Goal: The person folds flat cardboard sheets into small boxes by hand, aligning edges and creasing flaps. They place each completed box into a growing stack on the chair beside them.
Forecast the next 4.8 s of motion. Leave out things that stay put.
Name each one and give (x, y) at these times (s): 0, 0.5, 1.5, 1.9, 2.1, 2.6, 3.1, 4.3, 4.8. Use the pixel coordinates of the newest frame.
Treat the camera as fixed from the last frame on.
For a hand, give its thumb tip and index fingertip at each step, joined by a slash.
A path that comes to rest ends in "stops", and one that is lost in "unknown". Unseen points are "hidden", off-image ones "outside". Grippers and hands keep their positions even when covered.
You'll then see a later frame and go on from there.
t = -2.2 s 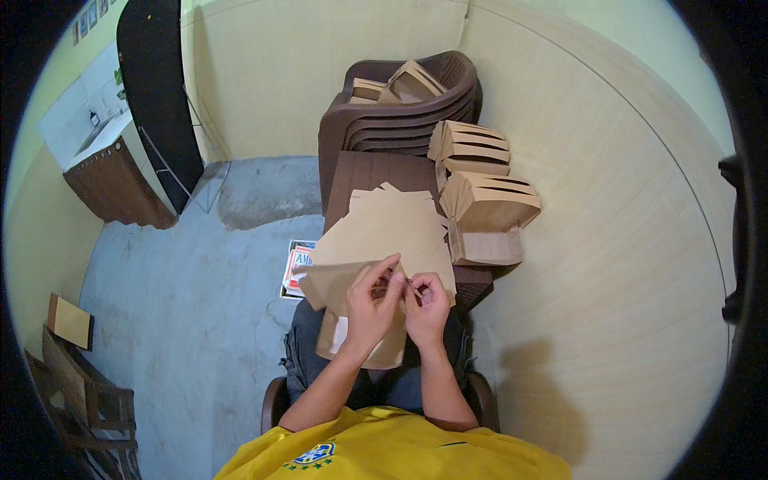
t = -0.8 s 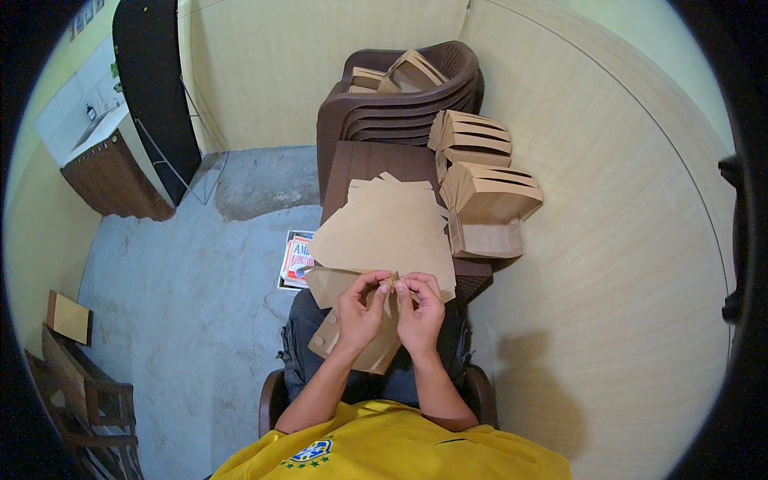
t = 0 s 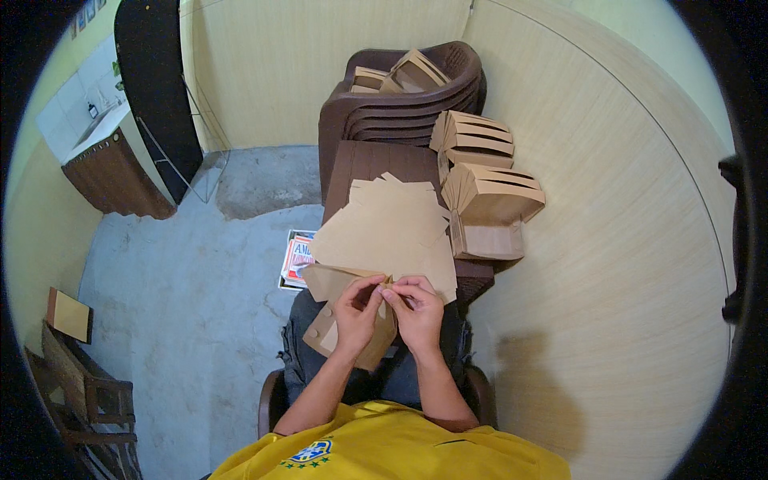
folded brown cardboard box: (343, 314) (329, 299) (384, 259) (380, 250) (373, 248) (370, 262) (352, 273) (344, 277) (340, 282)
left hand: (380, 289)/(380, 277) (374, 295)/(368, 286) (377, 339)/(390, 333) (365, 316)/(375, 298) (400, 316)/(408, 287) (399, 304)/(394, 296) (388, 301)/(389, 287) (388, 300)/(387, 292) (387, 302)/(385, 294)
right hand: (383, 293)/(388, 288) (380, 299)/(383, 292) (419, 279)/(442, 249) (431, 274)/(442, 258) (421, 273)/(421, 270) (419, 284)/(416, 282) (403, 293)/(405, 279) (399, 292)/(400, 282) (396, 297)/(396, 290)

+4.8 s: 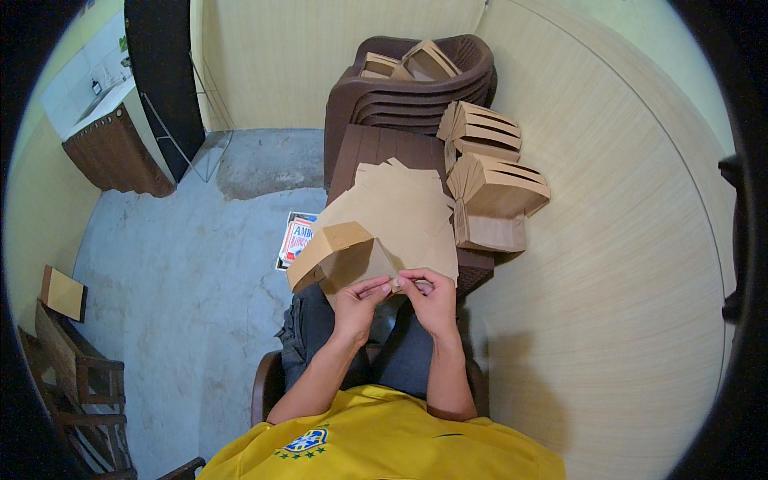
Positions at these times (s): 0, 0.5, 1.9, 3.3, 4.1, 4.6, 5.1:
folded brown cardboard box: (343, 264) (342, 267) (330, 278) (388, 232) (426, 317) (415, 319) (456, 278)
left hand: (389, 286)/(388, 278) (384, 287)/(378, 278) (388, 283)/(383, 275) (379, 294)/(378, 282) (376, 307)/(362, 260) (383, 310)/(378, 288) (414, 267)/(412, 223)
right hand: (399, 281)/(399, 274) (400, 281)/(400, 275) (398, 277)/(398, 274) (419, 284)/(443, 241) (457, 354)/(461, 273) (445, 326)/(431, 292) (488, 299)/(506, 274)

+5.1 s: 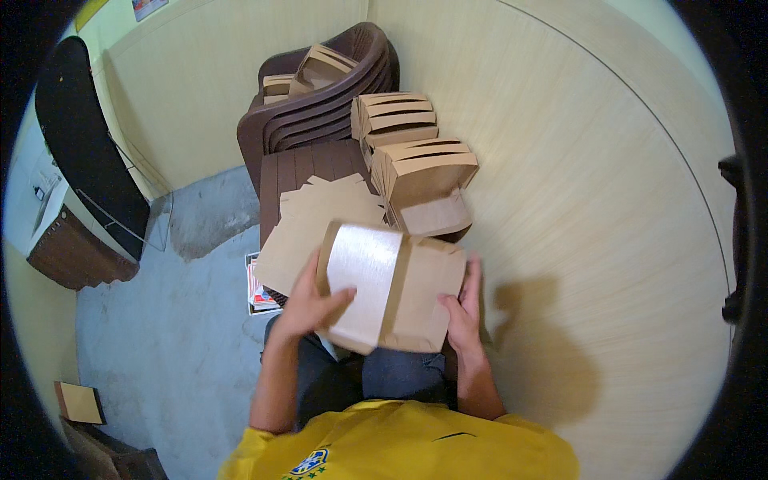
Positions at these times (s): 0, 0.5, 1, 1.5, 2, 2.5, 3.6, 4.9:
folded brown cardboard box: (391, 288) (443, 195) (440, 183) (442, 181) (432, 188) (426, 193) stops
stack of flat cardboard sheets: (310, 226) (310, 226) (310, 226) (310, 226) (320, 245) (307, 254) (307, 228) (300, 229)
left hand: (353, 286)/(338, 242) (441, 157)/(456, 142) (446, 160)/(453, 152) (434, 173)/(459, 148) (353, 244)/(328, 214) (348, 328)/(340, 295) (314, 275)/(273, 252) (309, 291)/(293, 267)
right hand: (444, 290)/(456, 257) (433, 240)/(449, 234) (422, 233)/(427, 227) (417, 224)/(426, 215) (407, 226)/(421, 209) (357, 290)/(357, 265) (357, 255)/(376, 241) (361, 274)/(367, 249)

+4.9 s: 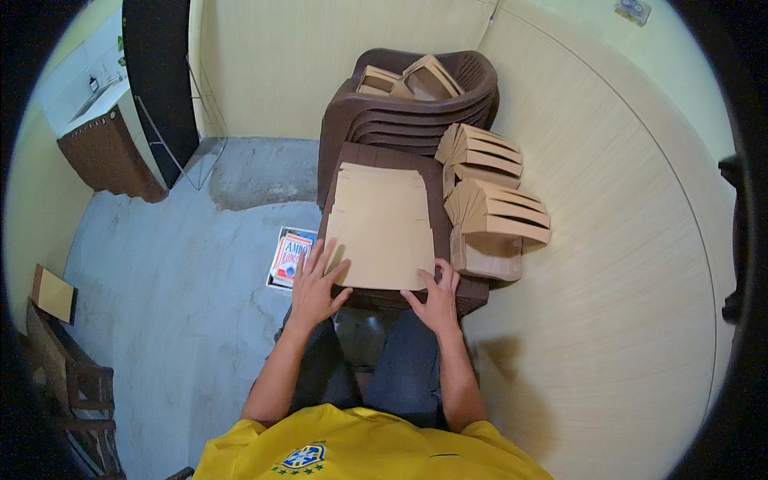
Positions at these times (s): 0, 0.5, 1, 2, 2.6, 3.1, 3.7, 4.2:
die-cut brown cardboard sheet: (380, 230) (381, 223) (352, 236) (338, 233) (337, 232) (355, 242) (366, 240) (349, 242)
stack of flat cardboard sheets: (380, 230) (382, 187) stops
left hand: (350, 289)/(344, 260) (351, 266)/(351, 261) (376, 279)/(369, 273) (374, 253)/(375, 232) (371, 246)/(366, 226) (360, 244)/(361, 231) (371, 242)/(376, 230) (349, 215)/(347, 197)
right hand: (406, 291)/(420, 270) (400, 272)/(401, 266) (393, 231)/(410, 219) (368, 256)/(394, 236) (374, 228)/(397, 212) (403, 248)/(414, 240) (405, 230)/(397, 222) (337, 273)/(367, 235)

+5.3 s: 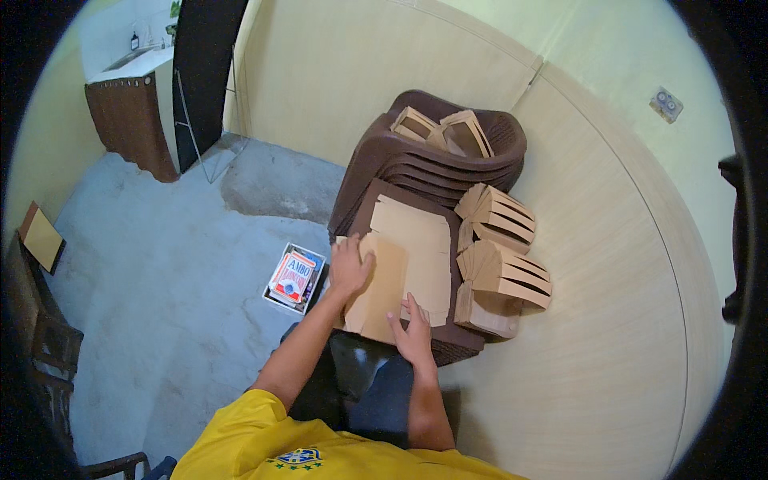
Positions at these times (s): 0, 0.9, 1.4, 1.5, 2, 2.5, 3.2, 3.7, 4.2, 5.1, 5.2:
die-cut brown cardboard sheet: (372, 286) (401, 257) (399, 258) (390, 250) (401, 259) (409, 257) (379, 253) (363, 258) stops
left hand: (375, 251)/(356, 232) (391, 261)/(397, 250) (387, 269)/(393, 254) (383, 271)/(388, 257) (387, 270)/(396, 253) (388, 266)/(395, 249) (385, 277)/(388, 257) (353, 238)/(359, 223) (372, 258)/(379, 242) stops
right hand: (388, 314)/(410, 293) (462, 260)/(454, 251) (425, 276)/(425, 266) (411, 275)/(414, 266) (473, 277)/(437, 251) (467, 286)/(444, 257) (430, 254)/(406, 242) (363, 261)/(386, 242) (370, 257)/(404, 243) (368, 241)/(400, 232) (369, 236)/(399, 229)

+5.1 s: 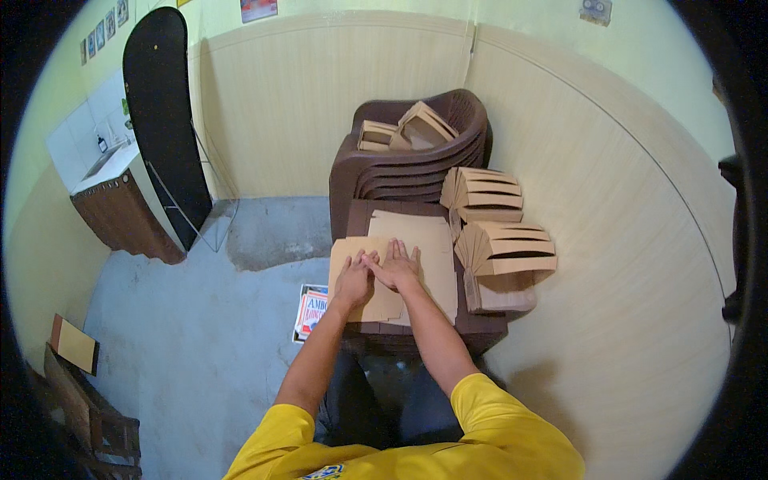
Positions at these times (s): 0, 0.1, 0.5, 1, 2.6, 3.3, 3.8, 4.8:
die-cut brown cardboard sheet: (365, 278) (366, 279) (369, 282) (380, 276) (381, 270) (373, 261) (374, 265) (387, 280)
left hand: (371, 274)/(376, 257) (372, 272)/(375, 256) (346, 261)/(320, 256) (315, 268)/(319, 270) (376, 324)/(372, 317) (372, 309)/(371, 299) (361, 315)/(365, 303) (415, 308)/(413, 297)
right hand: (364, 261)/(394, 242) (363, 256)/(392, 240) (376, 330)/(399, 282) (425, 276)/(415, 276) (409, 316)/(410, 311) (399, 294)/(420, 268) (413, 293)/(423, 271) (430, 313)/(442, 302)

